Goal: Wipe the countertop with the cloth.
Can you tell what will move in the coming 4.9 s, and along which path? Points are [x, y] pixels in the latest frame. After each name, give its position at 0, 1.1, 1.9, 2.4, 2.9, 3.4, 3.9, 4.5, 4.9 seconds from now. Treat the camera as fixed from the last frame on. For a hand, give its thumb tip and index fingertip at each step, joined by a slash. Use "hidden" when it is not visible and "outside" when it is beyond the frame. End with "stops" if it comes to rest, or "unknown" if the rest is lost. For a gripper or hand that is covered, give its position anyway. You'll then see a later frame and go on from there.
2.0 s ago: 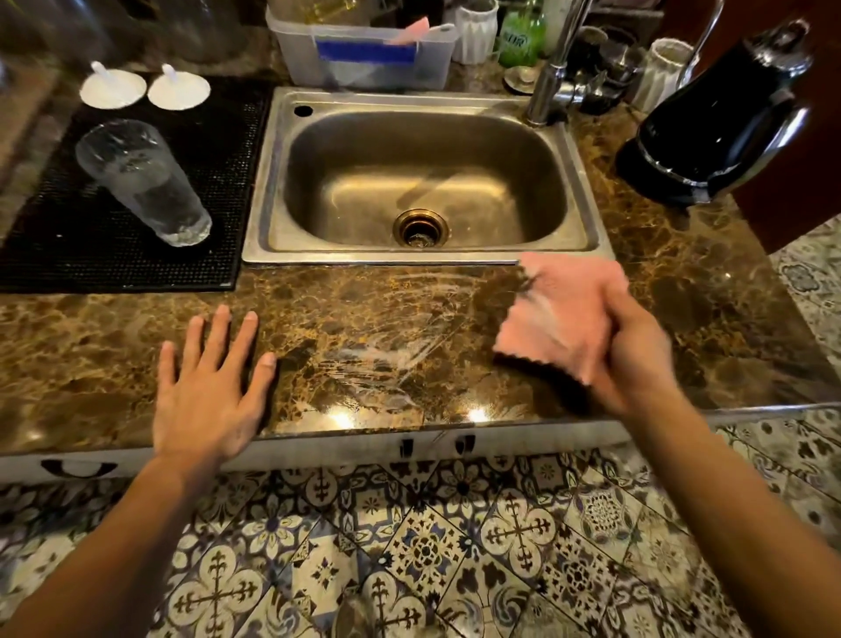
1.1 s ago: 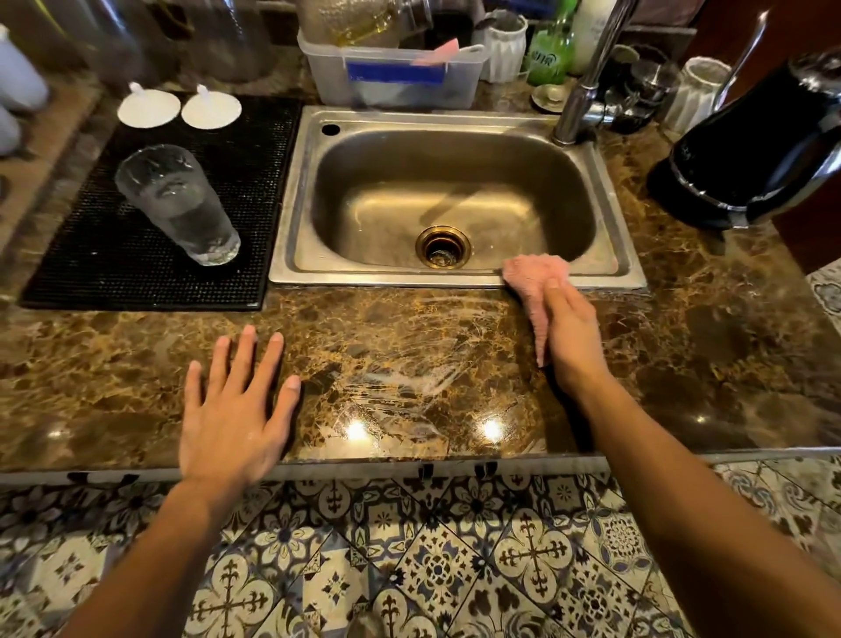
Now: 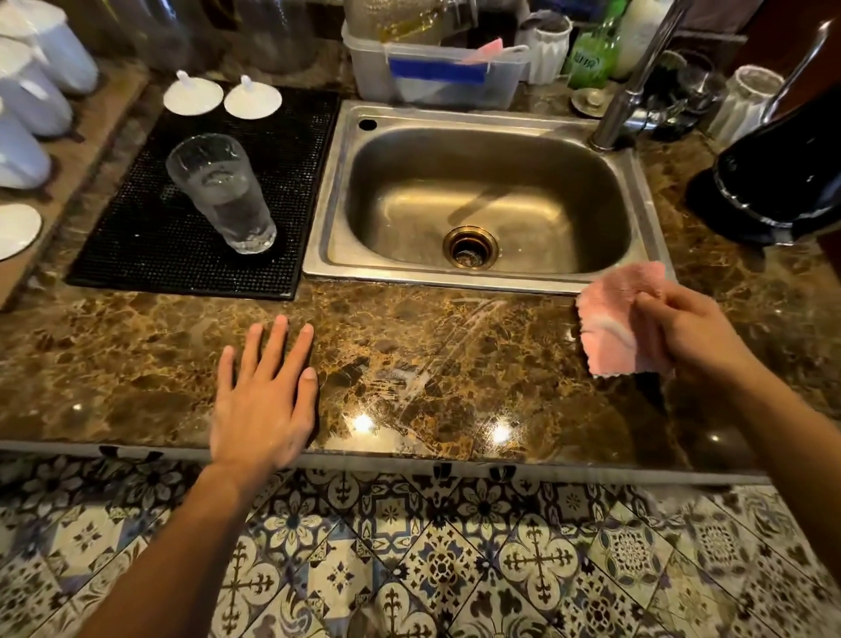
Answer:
pink cleaning cloth: [620, 318] [678, 268] [446, 367] [572, 354] [471, 421] [664, 310] [468, 280] [379, 425] [458, 259]
right hand: [639, 299]/[625, 315] [671, 285]/[687, 265] [444, 399]/[418, 365] [599, 370]/[570, 349] [490, 445]/[465, 427] [676, 322]/[648, 323] [459, 293]/[447, 277] [397, 428]/[372, 412] [468, 277]/[455, 266]

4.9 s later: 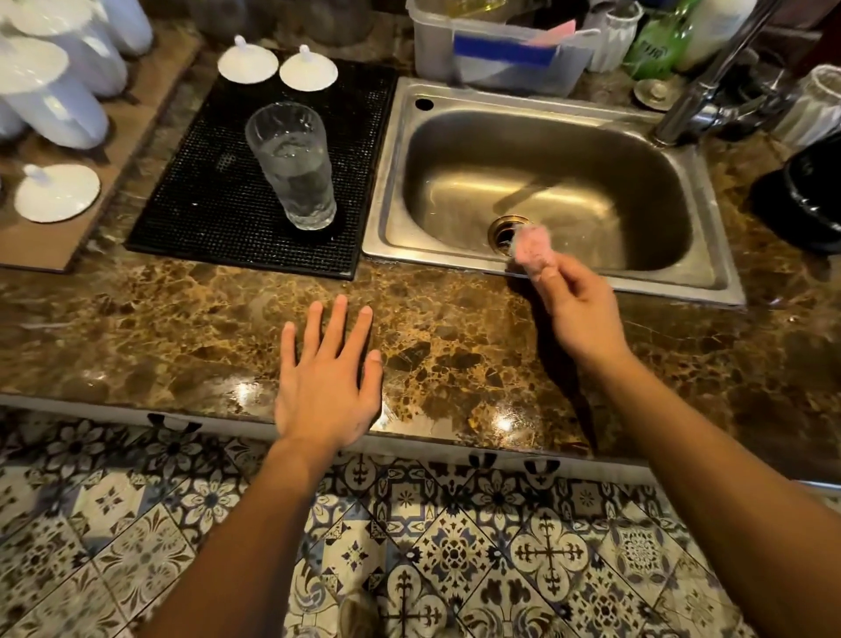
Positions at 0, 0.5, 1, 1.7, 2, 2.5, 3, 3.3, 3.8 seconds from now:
pink cleaning cloth: [531, 249] [378, 317] [464, 321] [453, 268] [362, 275] [291, 337] [331, 483] [410, 461] outside
left hand: [372, 351]/[361, 306] [390, 355]/[322, 295] [400, 361]/[330, 294] [245, 318]/[258, 321] [227, 336]/[238, 324] [204, 372]/[205, 333] [241, 417]/[246, 382] [302, 424]/[343, 430] outside
right hand: [541, 268]/[525, 256] [398, 328]/[374, 325] [491, 319]/[461, 310] [442, 282]/[435, 273] [350, 292]/[342, 277] [286, 364]/[271, 345] [342, 494]/[323, 471] [436, 456]/[405, 447] outside

